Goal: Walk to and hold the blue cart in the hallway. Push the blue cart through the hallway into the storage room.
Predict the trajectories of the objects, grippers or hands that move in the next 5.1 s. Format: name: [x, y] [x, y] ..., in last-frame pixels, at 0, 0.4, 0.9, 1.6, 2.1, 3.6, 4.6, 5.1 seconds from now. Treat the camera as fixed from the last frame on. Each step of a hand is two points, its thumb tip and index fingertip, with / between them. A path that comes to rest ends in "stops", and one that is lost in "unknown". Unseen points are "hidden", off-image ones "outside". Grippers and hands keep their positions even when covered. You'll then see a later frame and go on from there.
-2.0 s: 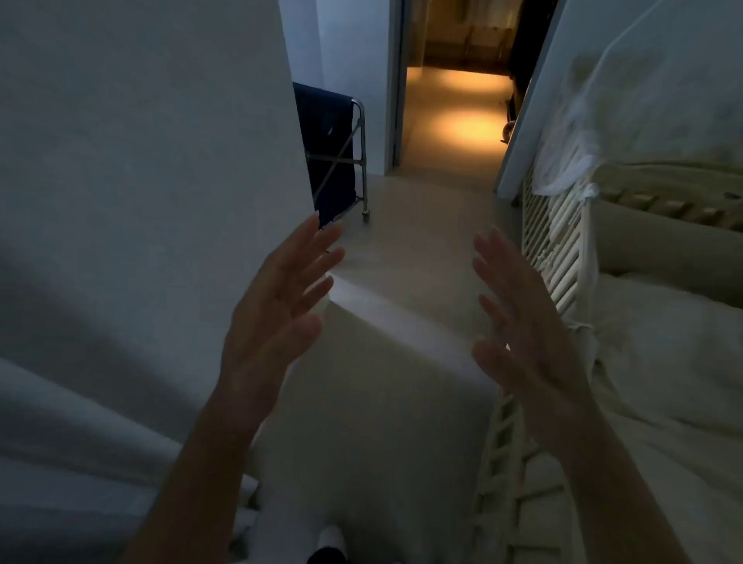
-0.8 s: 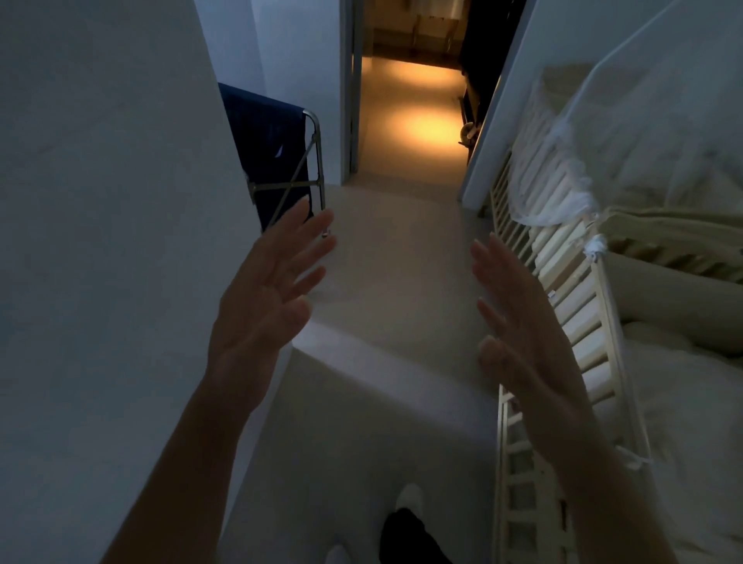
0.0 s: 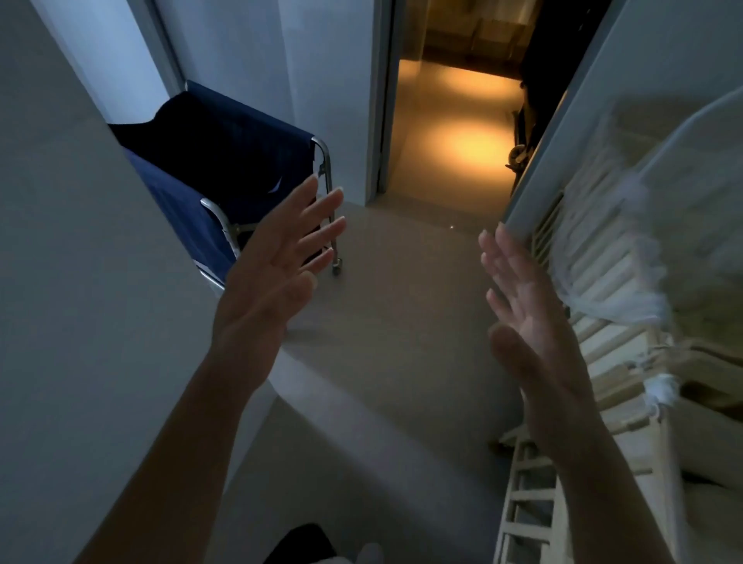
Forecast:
left hand: [316, 270]/[319, 191] [342, 176]/[326, 134] [324, 69]/[317, 50] [318, 43]/[309, 16] [300, 36]/[282, 18] [183, 68]/[164, 57] [211, 184]/[194, 176] [210, 182]/[191, 176]
right hand: [485, 326]/[491, 235] [459, 216]/[464, 161] [400, 87]/[410, 61] [372, 29]/[368, 16] [351, 17]/[338, 6] [227, 44]/[216, 26] [296, 153]/[283, 140] [296, 156]/[277, 139]

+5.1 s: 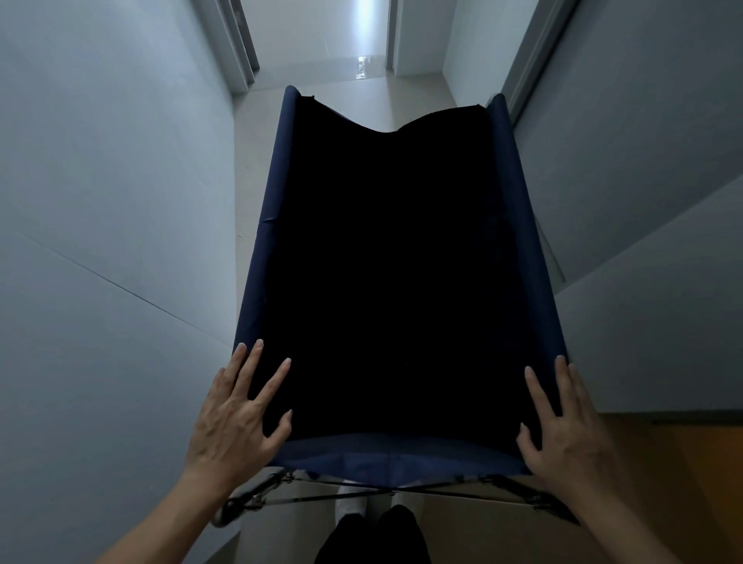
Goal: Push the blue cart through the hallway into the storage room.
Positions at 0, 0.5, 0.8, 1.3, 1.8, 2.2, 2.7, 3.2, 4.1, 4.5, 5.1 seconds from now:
left hand: [287, 416]/[283, 363] [285, 362]/[274, 315] [283, 348]/[269, 303] [290, 297]/[275, 262] [286, 218]/[271, 191] [279, 159]/[266, 139] [280, 100]/[268, 85] [286, 48]/[274, 37] outside outside outside
right hand: [525, 450]/[528, 381] [511, 374]/[514, 313] [508, 353]/[519, 295] [488, 287]/[494, 240] [453, 179]/[466, 175] [426, 123]/[443, 124] [415, 85]/[430, 72] [406, 44]/[417, 27] outside outside outside

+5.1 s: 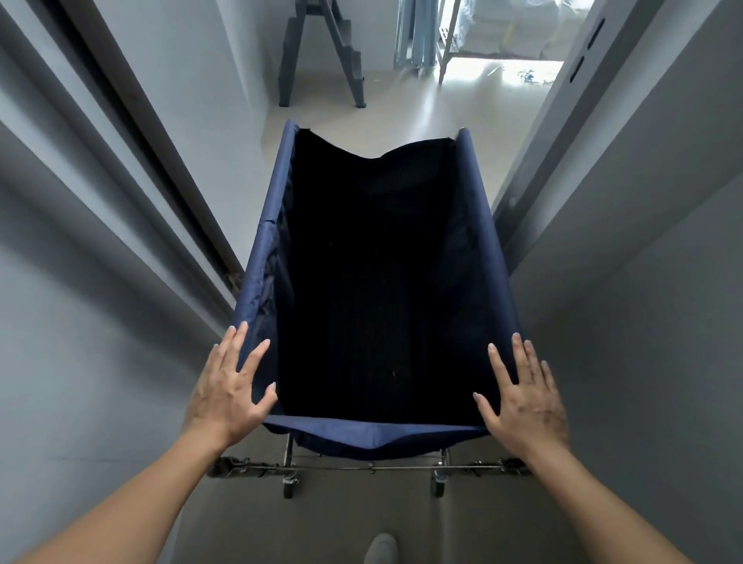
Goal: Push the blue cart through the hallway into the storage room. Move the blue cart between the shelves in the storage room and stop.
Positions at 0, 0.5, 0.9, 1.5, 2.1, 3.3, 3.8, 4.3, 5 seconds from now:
left hand: [273, 384]/[263, 344] [286, 281]/[275, 258] [290, 214]/[284, 199] [300, 144]/[296, 135] [323, 87]/[317, 83] [380, 21]/[379, 20] [404, 7]/[404, 7] outside outside
right hand: [476, 399]/[497, 347] [457, 304]/[475, 264] [441, 234]/[458, 209] [425, 172]/[443, 156] [427, 102]/[441, 118] [450, 56]/[468, 43] [465, 37]/[484, 31] [472, 26]/[491, 24] [486, 6]/[504, 20]

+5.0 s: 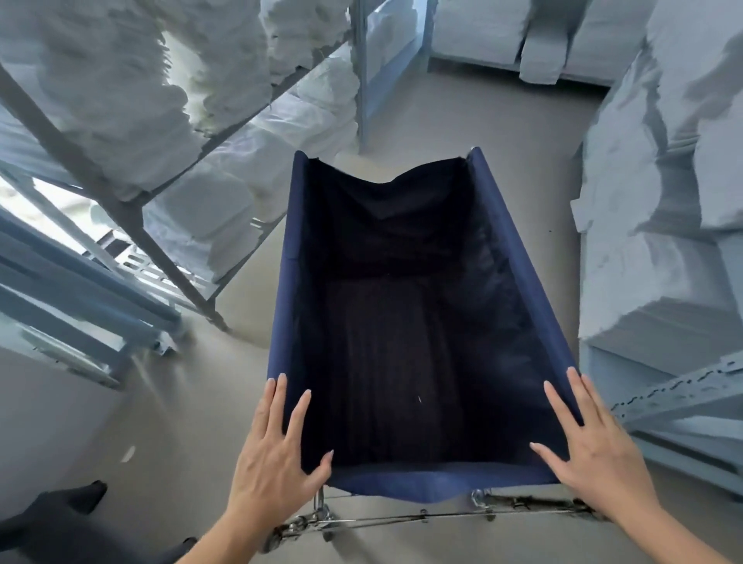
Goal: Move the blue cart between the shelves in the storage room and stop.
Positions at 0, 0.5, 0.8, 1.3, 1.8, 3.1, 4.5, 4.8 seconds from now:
left hand: [328, 461]/[304, 404] [332, 338]/[322, 301] [349, 284]/[341, 259] [362, 230]/[356, 215] [378, 169]/[373, 159] [441, 67]/[438, 65] [468, 16]/[467, 15] outside/[477, 4]
right hand: [535, 433]/[552, 391] [514, 369]/[538, 340] [516, 335]/[539, 304] [513, 274]/[531, 249] [504, 210]/[523, 192] [530, 84]/[543, 90] [530, 35]/[545, 35] [530, 32]/[547, 28]

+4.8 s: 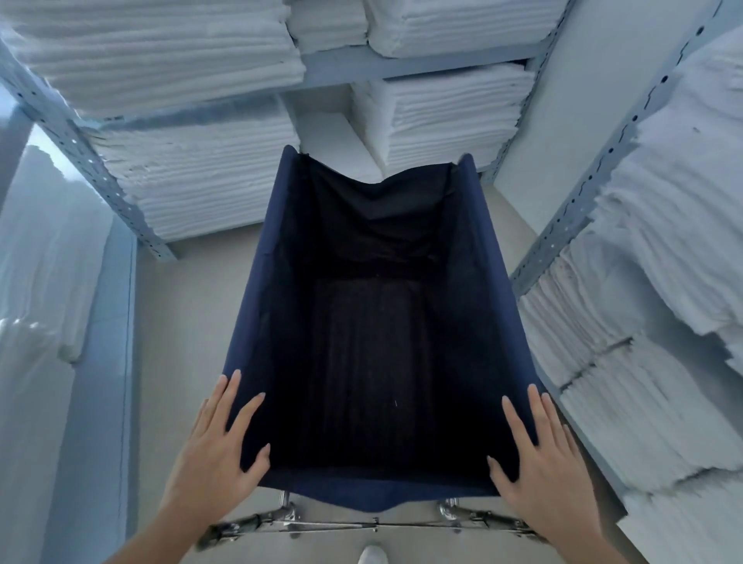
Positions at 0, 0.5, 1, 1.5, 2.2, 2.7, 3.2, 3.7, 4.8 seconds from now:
left hand: [271, 439]/[260, 403] [249, 318]/[249, 300] [242, 245]/[255, 227] [266, 196]/[278, 183] [302, 153]/[317, 143] [320, 122]/[336, 119] [354, 111]/[369, 109] [398, 96]/[409, 98] [442, 85]/[453, 86]
right hand: [495, 466]/[510, 408] [435, 399]/[459, 348] [390, 336]/[422, 300] [379, 273]/[415, 255] [382, 241]/[416, 227] [373, 223]/[407, 206] [398, 203]/[432, 190] [437, 186]/[471, 173] [481, 171]/[515, 157]

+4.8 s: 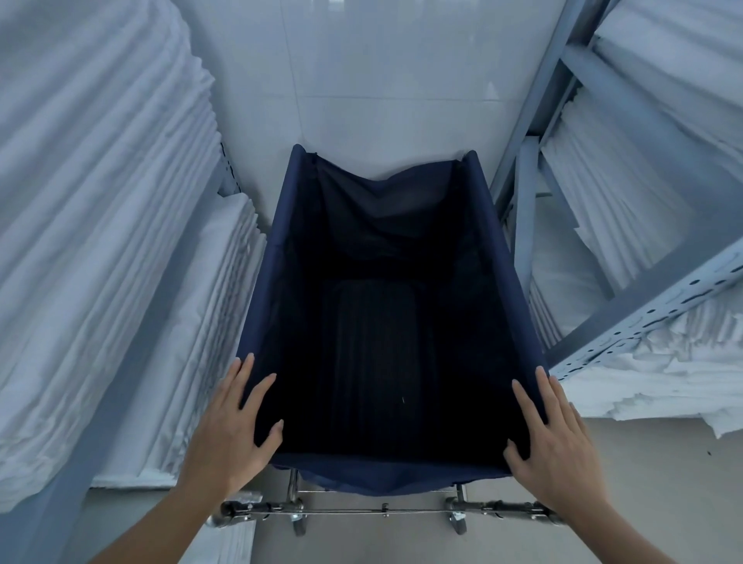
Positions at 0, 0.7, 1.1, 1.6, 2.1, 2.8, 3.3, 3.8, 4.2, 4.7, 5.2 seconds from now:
left hand: [280, 423]/[273, 383] [279, 420]/[272, 381] [281, 410]/[270, 383] [281, 410]/[268, 384] [283, 409]/[268, 386] [256, 430]/[246, 389] [252, 421]/[244, 380] [267, 418]/[260, 375] stops
right hand: [516, 458]/[519, 392] [515, 456]/[519, 389] [514, 457]/[518, 392] [512, 457]/[515, 391] [512, 457]/[516, 391] [495, 458]/[497, 389] [496, 461]/[496, 392] [510, 456]/[511, 390] [513, 451]/[515, 388] stops

